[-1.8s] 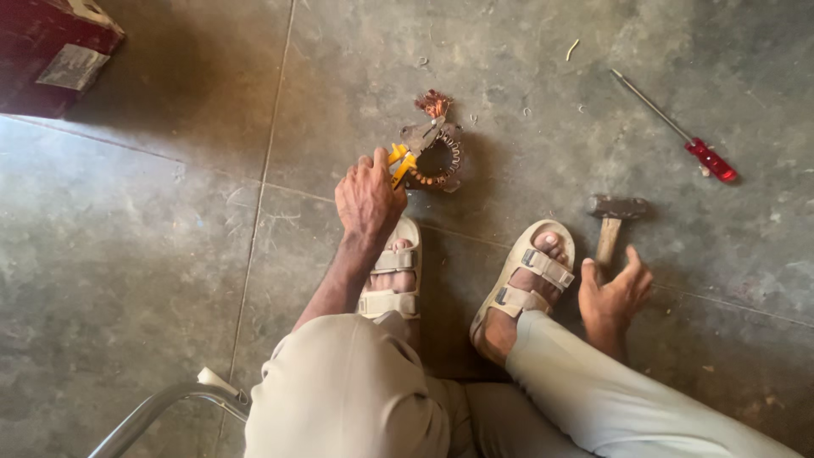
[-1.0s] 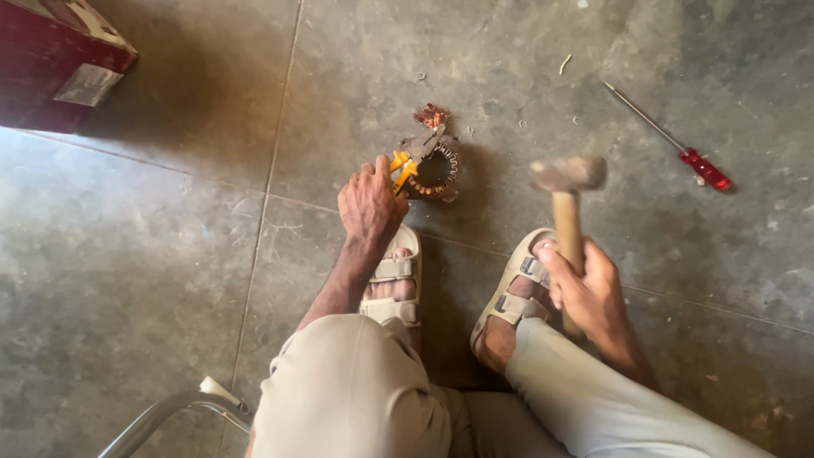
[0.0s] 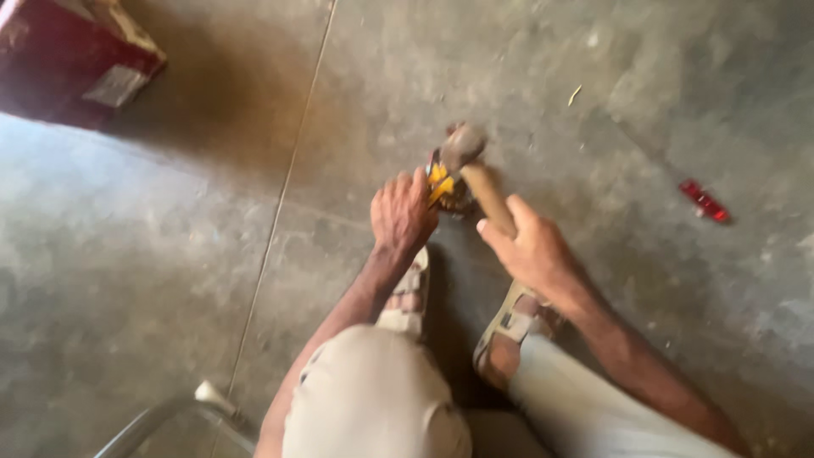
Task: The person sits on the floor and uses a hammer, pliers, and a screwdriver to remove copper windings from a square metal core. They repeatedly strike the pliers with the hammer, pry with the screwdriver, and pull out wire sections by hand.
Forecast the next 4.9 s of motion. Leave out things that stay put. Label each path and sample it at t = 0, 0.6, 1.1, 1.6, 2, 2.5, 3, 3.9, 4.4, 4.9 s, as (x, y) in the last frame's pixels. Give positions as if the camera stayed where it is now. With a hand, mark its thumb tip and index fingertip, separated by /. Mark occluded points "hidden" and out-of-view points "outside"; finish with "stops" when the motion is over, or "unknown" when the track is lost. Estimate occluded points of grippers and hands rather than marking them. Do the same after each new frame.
yellow-handled pliers: (441, 183) (422, 177) (452, 184) (473, 200) (480, 204) (477, 206) (407, 168) (424, 176) stops
wooden-handled hammer: (483, 188) (546, 223) (635, 261) (635, 261) (635, 261) (635, 261) (635, 261) (635, 261) (605, 228) (643, 206)
left hand: (421, 199)/(418, 179) (424, 200)/(409, 185) (460, 214)/(449, 212) (475, 235)/(473, 231) (468, 239)/(479, 177) (463, 238)/(476, 163) (406, 192)/(396, 179) (428, 192)/(407, 177) (413, 196)/(403, 176) (407, 194)/(402, 179)
right hand: (480, 222)/(505, 210) (526, 252)/(546, 256) (559, 236)/(570, 216) (553, 202)/(567, 182) (544, 186)/(539, 179) (552, 180)/(542, 177) (560, 202)/(564, 188) (562, 267)/(578, 256) (579, 260)/(599, 250) (555, 244)/(560, 251)

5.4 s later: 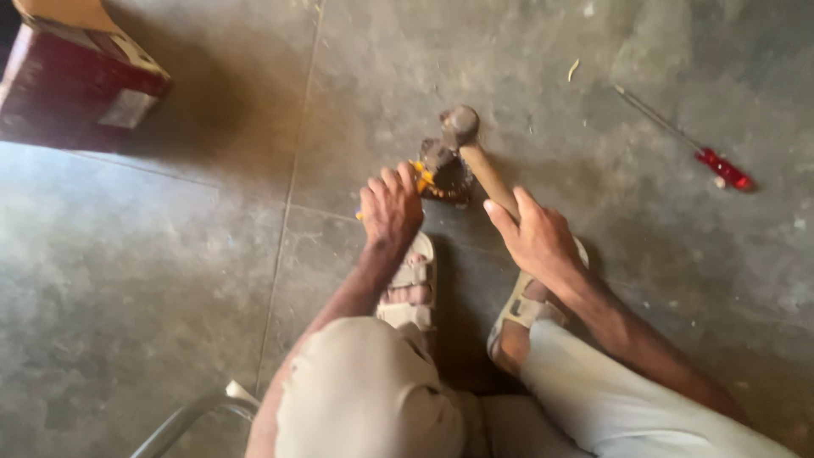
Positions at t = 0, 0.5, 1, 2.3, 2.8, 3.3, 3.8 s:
yellow-handled pliers: (421, 174) (422, 176) (421, 179) (400, 152) (418, 152) stops
wooden-handled hammer: (485, 172) (463, 169) (461, 189) (542, 244) stops
left hand: (406, 185)/(401, 178) (407, 187)/(401, 182) (402, 187)/(398, 181) (394, 180)/(384, 152) (415, 179)/(401, 154) stops
right hand: (482, 198)/(508, 192) (488, 200)/(513, 200) (488, 207)/(513, 210) (538, 272)/(553, 267) (538, 272)/(553, 279) stops

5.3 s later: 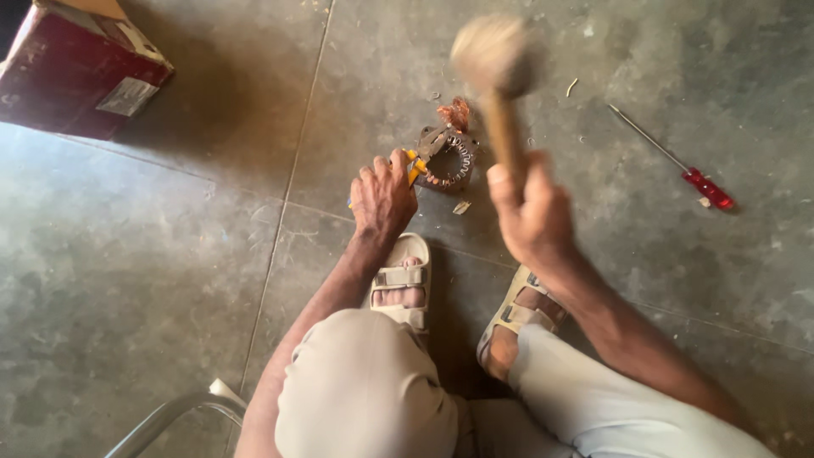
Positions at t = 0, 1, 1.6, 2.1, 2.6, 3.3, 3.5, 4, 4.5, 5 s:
yellow-handled pliers: (418, 163) (423, 158) (422, 158) (421, 172) (418, 194) (415, 208) (415, 209) (414, 222) stops
wooden-handled hammer: (505, 130) (513, 120) (519, 120) (509, 122) (503, 149) (510, 150) (580, 87) (500, 148) (539, 162) (493, 187)
square metal core with copper windings: (446, 160) (445, 155) (445, 153) (446, 155) (424, 141) stops
left hand: (406, 180)/(398, 163) (404, 173)/(400, 161) (402, 174)/(397, 160) (402, 181)/(401, 176) (404, 205)/(401, 196) (413, 227)/(402, 209) (413, 230)/(401, 212) (417, 239)/(401, 224) stops
right hand: (496, 171)/(515, 167) (513, 173)/(534, 181) (521, 178)/(540, 181) (513, 166)/(535, 174) (507, 188)/(532, 197) (512, 192)/(530, 201) (552, 155)/(561, 161) (505, 195)/(533, 198) (532, 188)/(549, 192) (502, 200)/(528, 182)

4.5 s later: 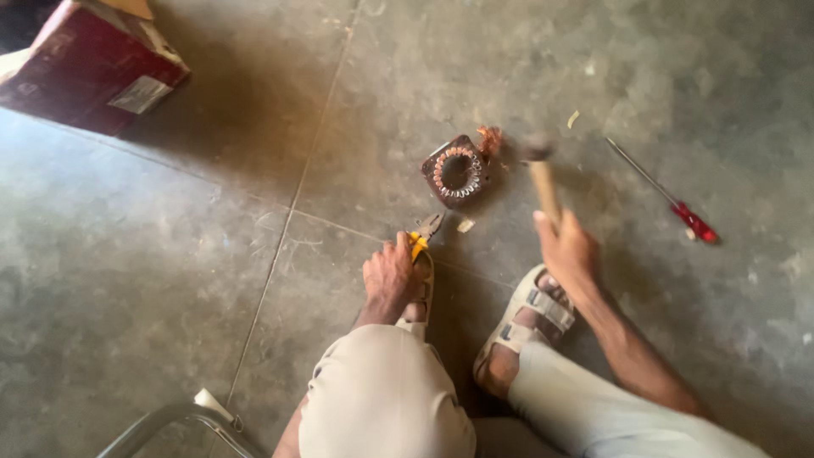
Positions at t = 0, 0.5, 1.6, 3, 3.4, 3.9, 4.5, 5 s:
yellow-handled pliers: (417, 242) (417, 244) (423, 243) (421, 244) (410, 243) (384, 229) (361, 222) (361, 222)
wooden-handled hammer: (544, 187) (502, 209) (565, 155) (580, 135) (549, 189) (579, 257) stops
square metal core with copper windings: (455, 172) (455, 172) (455, 172) (455, 172) (455, 172) (455, 172) (534, 103) (480, 191)
left hand: (419, 263)/(404, 245) (423, 261)/(405, 244) (422, 253)/(408, 240) (422, 259)/(406, 245) (412, 261)/(398, 238) (394, 221)/(382, 205) (503, 164)/(479, 96) (423, 180)/(439, 207)
right hand: (537, 212)/(552, 216) (512, 221)/(537, 205) (554, 196)/(571, 208) (555, 171)/(571, 174) (545, 226)/(555, 235) (585, 282)/(608, 271) (491, 290)/(497, 280) (489, 289)/(496, 278)

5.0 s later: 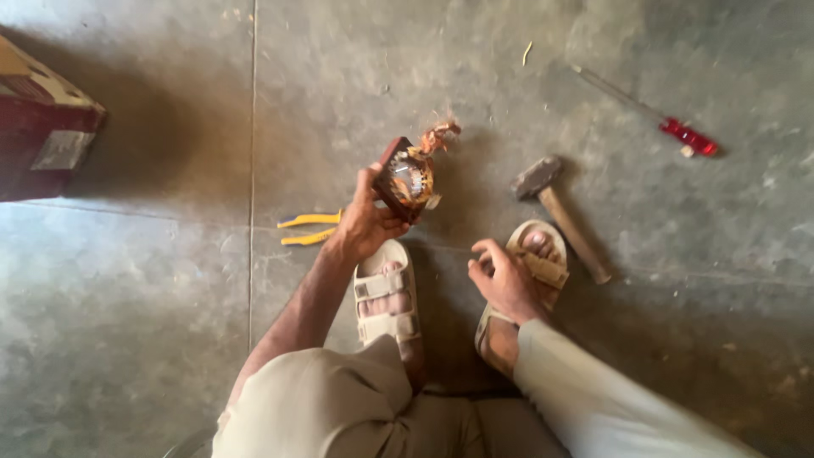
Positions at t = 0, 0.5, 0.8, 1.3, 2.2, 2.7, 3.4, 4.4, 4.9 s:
square metal core with copper windings: (407, 179) (394, 189) (402, 182) (420, 177) (397, 178) (378, 194) (378, 194) (378, 194) (380, 178)
tangled bundle of copper wire: (439, 135) (439, 135) (439, 135) (439, 135) (433, 103) (238, 217) hidden hidden hidden
left hand: (372, 166)/(401, 188) (398, 186)/(385, 172) (411, 184)/(387, 187) (435, 193)/(399, 196) (393, 180)/(363, 161) (372, 156)/(388, 136) (325, 244)/(353, 183) (330, 170)/(313, 157) (417, 203)/(356, 143)
right hand: (470, 263)/(476, 249) (548, 228)/(557, 215) (450, 187)/(453, 163) (442, 174)/(453, 173) (446, 130)/(447, 123) (450, 188)/(453, 176) (470, 254)/(473, 239) (472, 250)/(473, 234) (472, 257)/(473, 239)

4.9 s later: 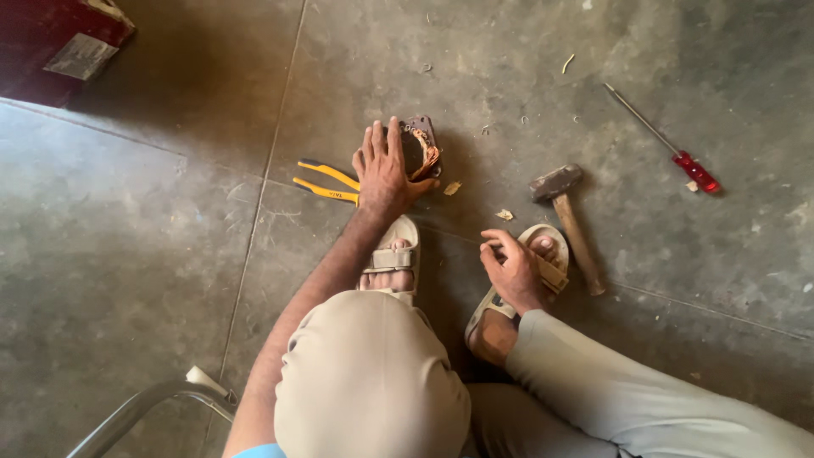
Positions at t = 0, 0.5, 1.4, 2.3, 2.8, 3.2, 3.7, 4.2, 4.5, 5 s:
red-handled screwdriver: (669, 145) (669, 145) (669, 145) (669, 145) (669, 145) (669, 145) (669, 145) (654, 142) (542, 202) (533, 236)
square metal core with copper windings: (413, 150) (417, 153) (439, 160) (443, 158) (441, 157) (435, 158) (437, 156) (449, 153) (451, 157) (446, 177)
left hand: (438, 185)/(391, 114) (425, 187)/(406, 119) (439, 191)/(442, 123) (446, 190)/(447, 120) (445, 190)/(438, 124) (441, 189)/(420, 125) (441, 192)/(418, 126) (440, 198)/(435, 122) (466, 203)/(421, 133) (444, 224)/(429, 140)
right hand: (483, 247)/(485, 231) (566, 233)/(587, 219) (565, 232)/(582, 221) (565, 232)/(582, 222) (565, 231)/(581, 220) (565, 229)/(580, 218) (638, 174)/(671, 149) (641, 173)/(660, 173) (558, 239)/(557, 216) (552, 264)/(550, 249)

